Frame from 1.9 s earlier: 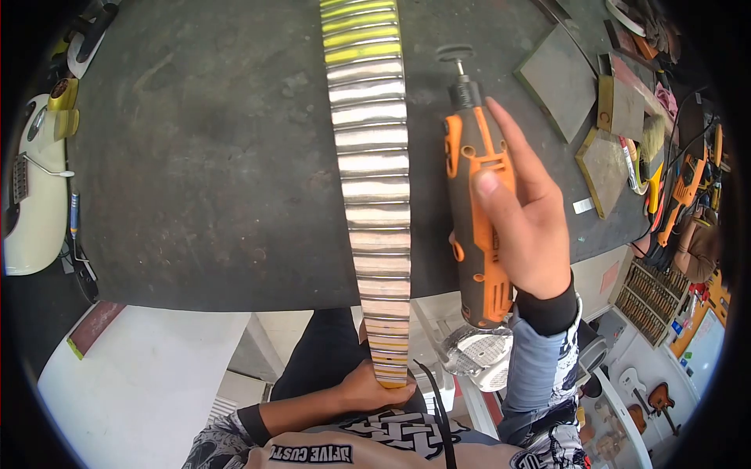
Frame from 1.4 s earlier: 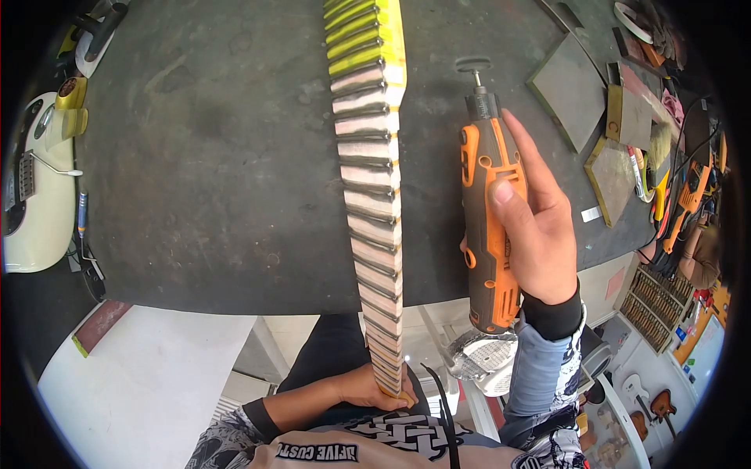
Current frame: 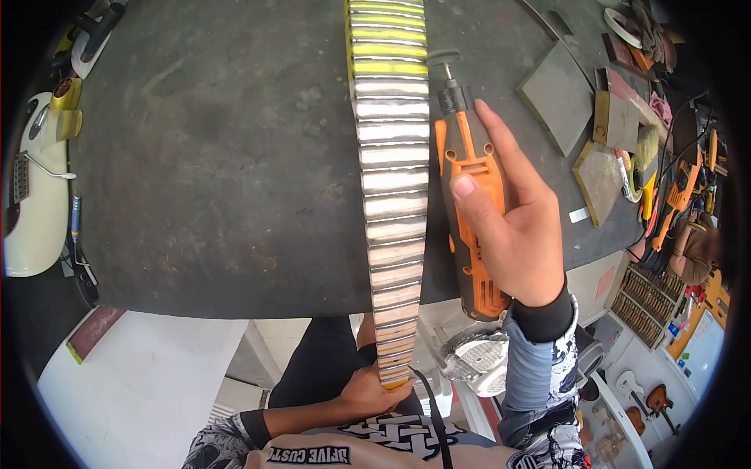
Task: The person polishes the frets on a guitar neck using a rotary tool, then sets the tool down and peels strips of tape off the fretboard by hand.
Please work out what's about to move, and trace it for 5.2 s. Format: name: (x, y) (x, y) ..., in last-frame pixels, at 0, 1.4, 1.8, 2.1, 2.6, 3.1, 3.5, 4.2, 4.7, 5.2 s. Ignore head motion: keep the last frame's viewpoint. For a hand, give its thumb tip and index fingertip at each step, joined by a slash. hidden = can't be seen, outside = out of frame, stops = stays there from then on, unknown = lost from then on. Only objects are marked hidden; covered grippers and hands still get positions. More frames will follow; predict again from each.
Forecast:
guitar neck with taped fretboard: (394, 190) (388, 183) (390, 183) (386, 185) (369, 188) (383, 186) (388, 185) (375, 186) (362, 190) (375, 187)
orange and grey rotary tool: (473, 197) (475, 182) (475, 182) (476, 183) (480, 186) (482, 170) (481, 170) (480, 170) (481, 168) (474, 142)
left hand: (411, 383)/(401, 378) (411, 383)/(401, 377) (412, 383)/(401, 377) (412, 387)/(403, 384) (402, 406)/(388, 386) (413, 387)/(404, 381) (412, 383)/(401, 377) (409, 397)/(402, 391) (401, 403)/(395, 387) (413, 384)/(404, 382)
right hand: (458, 179)/(479, 108) (460, 163)/(476, 99) (461, 163)/(476, 98) (462, 161)/(480, 93) (475, 155)/(485, 98) (466, 140)/(483, 78) unknown

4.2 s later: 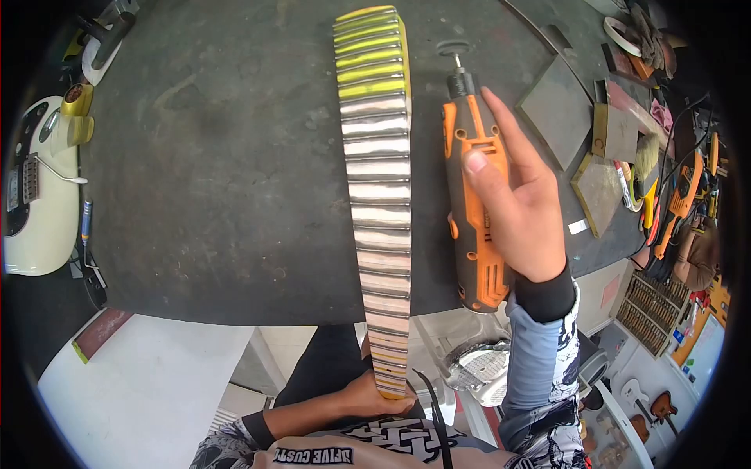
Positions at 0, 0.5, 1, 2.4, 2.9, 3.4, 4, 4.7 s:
guitar neck with taped fretboard: (380, 199) (368, 203) (380, 200) (364, 200) (368, 200) (388, 198) (394, 197) (375, 198)
orange and grey rotary tool: (476, 188) (477, 187) (470, 162) (478, 167) (476, 164) stops
right hand: (466, 158)/(479, 99) (467, 157)/(478, 99) (451, 135)/(466, 72) (467, 127)/(477, 76) (459, 129)/(473, 72) (445, 124)/(462, 63) (447, 123)/(464, 63) (460, 117)/(472, 69)

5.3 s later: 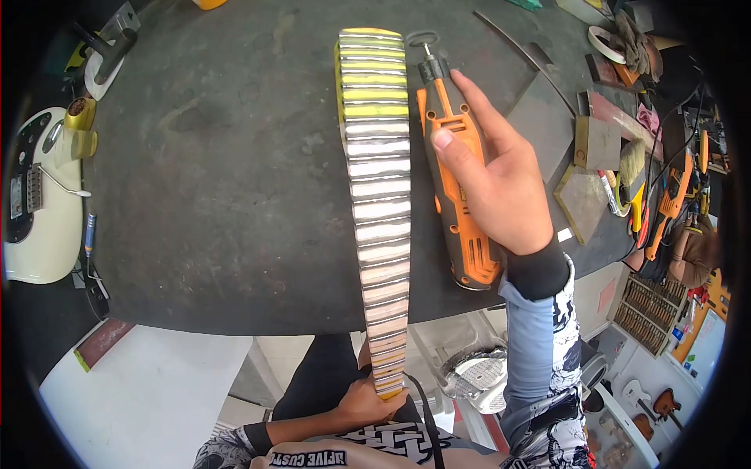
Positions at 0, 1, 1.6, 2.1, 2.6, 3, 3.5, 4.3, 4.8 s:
guitar neck with taped fretboard: (381, 211) (387, 212) (369, 218) (344, 245) (241, 171) (234, 125) (228, 149) (207, 173) (207, 173)
orange and grey rotary tool: (459, 170) (458, 170) (534, 319) (539, 414) (534, 443) outside (577, 468) (590, 260) (592, 256)
left hand: (405, 393)/(394, 387) (404, 391)/(392, 385) (402, 396)/(401, 391) (394, 430)/(374, 396) (216, 369)/(192, 319) (162, 296)/(133, 267) (173, 346)/(123, 309) (335, 436)/(301, 424) (335, 413)/(303, 401)
right hand: (437, 135)/(452, 80) (435, 138)/(450, 78) (549, 300)/(564, 248) (559, 408)/(576, 377) (535, 448)/(561, 421) outside/(588, 449) outside/(637, 432) (586, 290)/(590, 235) (568, 265)/(583, 219)

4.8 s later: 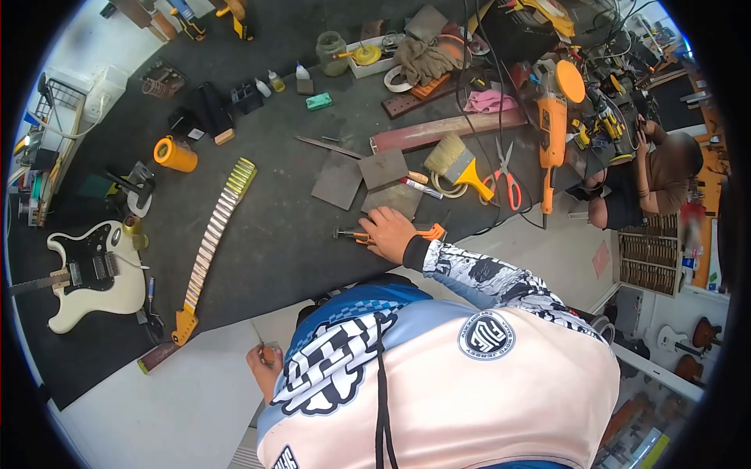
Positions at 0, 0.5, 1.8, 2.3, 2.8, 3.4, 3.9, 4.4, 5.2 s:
guitar neck with taped fretboard: (209, 244) (209, 244) (209, 244) (209, 244) (209, 244) (219, 257) (224, 279) (209, 313) (214, 327)
orange and grey rotary tool: (393, 236) (377, 231) (396, 120) (402, 118) stops
pink cloth: (488, 102) (488, 102) (488, 102) (489, 103) (539, 69) (427, 334) (334, 316) (343, 304) (352, 340)
left hand: (276, 350)/(261, 345) (277, 342)/(260, 336) (281, 359)/(267, 357) (283, 364)/(269, 367) (235, 355)/(220, 353) (197, 325)/(181, 311) (214, 353)/(213, 345) (210, 417)/(208, 397) (185, 460)/(194, 429)
right hand: (373, 246)/(361, 219) (385, 244)/(370, 213) (403, 131)/(377, 111) (499, 108)/(501, 90) (557, 73)/(555, 67) (467, 337)/(448, 295) (358, 324)/(347, 304) (357, 318)/(348, 289) (364, 358)/(356, 343)

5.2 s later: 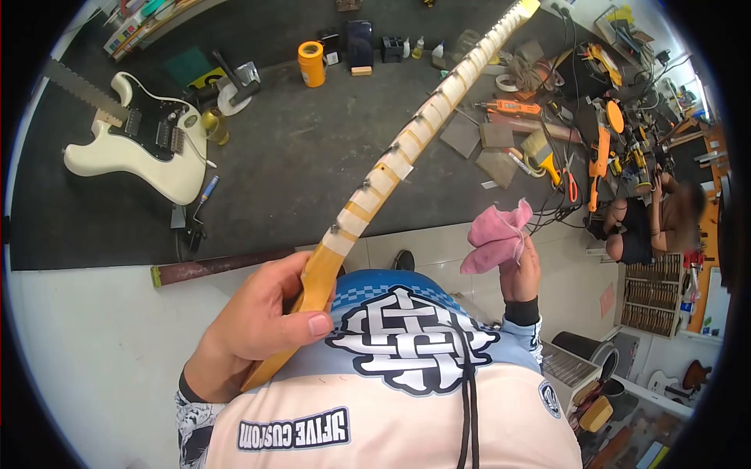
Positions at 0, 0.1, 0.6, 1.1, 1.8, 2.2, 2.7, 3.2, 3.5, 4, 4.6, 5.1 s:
guitar neck with taped fretboard: (387, 174) (389, 175) (385, 181) (340, 160) (330, 204) (319, 208) (336, 210) (335, 210) (329, 208) (319, 208) (307, 195) (316, 201)
pink cloth: (498, 236) (499, 238) (495, 232) (421, 168) (420, 168) (420, 168) (420, 168) (420, 168) (417, 163) (436, 218) (397, 184) (397, 184)
left hand: (338, 323)/(332, 288) (342, 327)/(335, 290) (333, 340)/(339, 295) (320, 276)/(297, 245) (299, 274)/(277, 254) (297, 255)/(292, 256) (342, 248)/(336, 256) (343, 265)/(309, 252) (324, 266)/(289, 244) (297, 262)/(272, 238) (285, 217)/(289, 236) (305, 235)/(302, 245)
right hand: (518, 242)/(511, 229) (519, 244)/(512, 231) (510, 232)/(506, 224) (425, 196)/(429, 180) (373, 249)/(374, 244) (337, 238)/(328, 235) (355, 220)/(341, 224) (400, 199)/(403, 188) (417, 172)/(428, 160) (445, 211)/(445, 213) (315, 210)/(314, 210) (319, 201)/(314, 209)

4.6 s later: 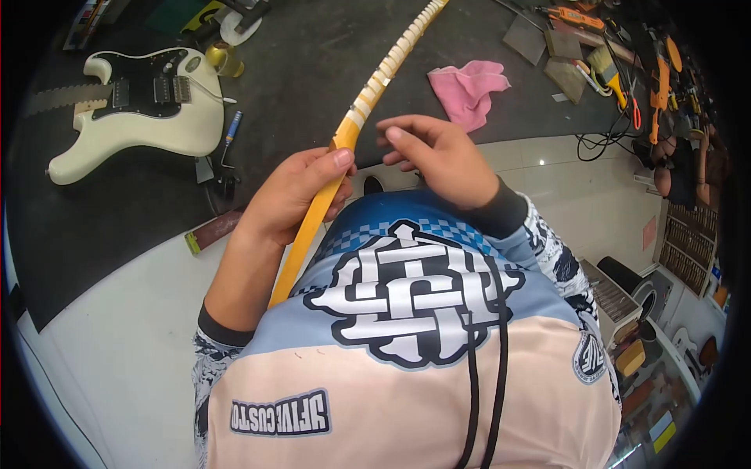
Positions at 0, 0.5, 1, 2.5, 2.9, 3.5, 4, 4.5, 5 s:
guitar neck with taped fretboard: (359, 113) (372, 122) (378, 123) (384, 125) (384, 126) stops
left hand: (352, 150)/(355, 173) (381, 171)/(371, 181) (383, 172)/(374, 183) (387, 170)/(378, 185) unknown
right hand: (388, 133)/(380, 132) (389, 120)/(380, 131) (400, 121)/(389, 129) (397, 127)/(389, 129) stops

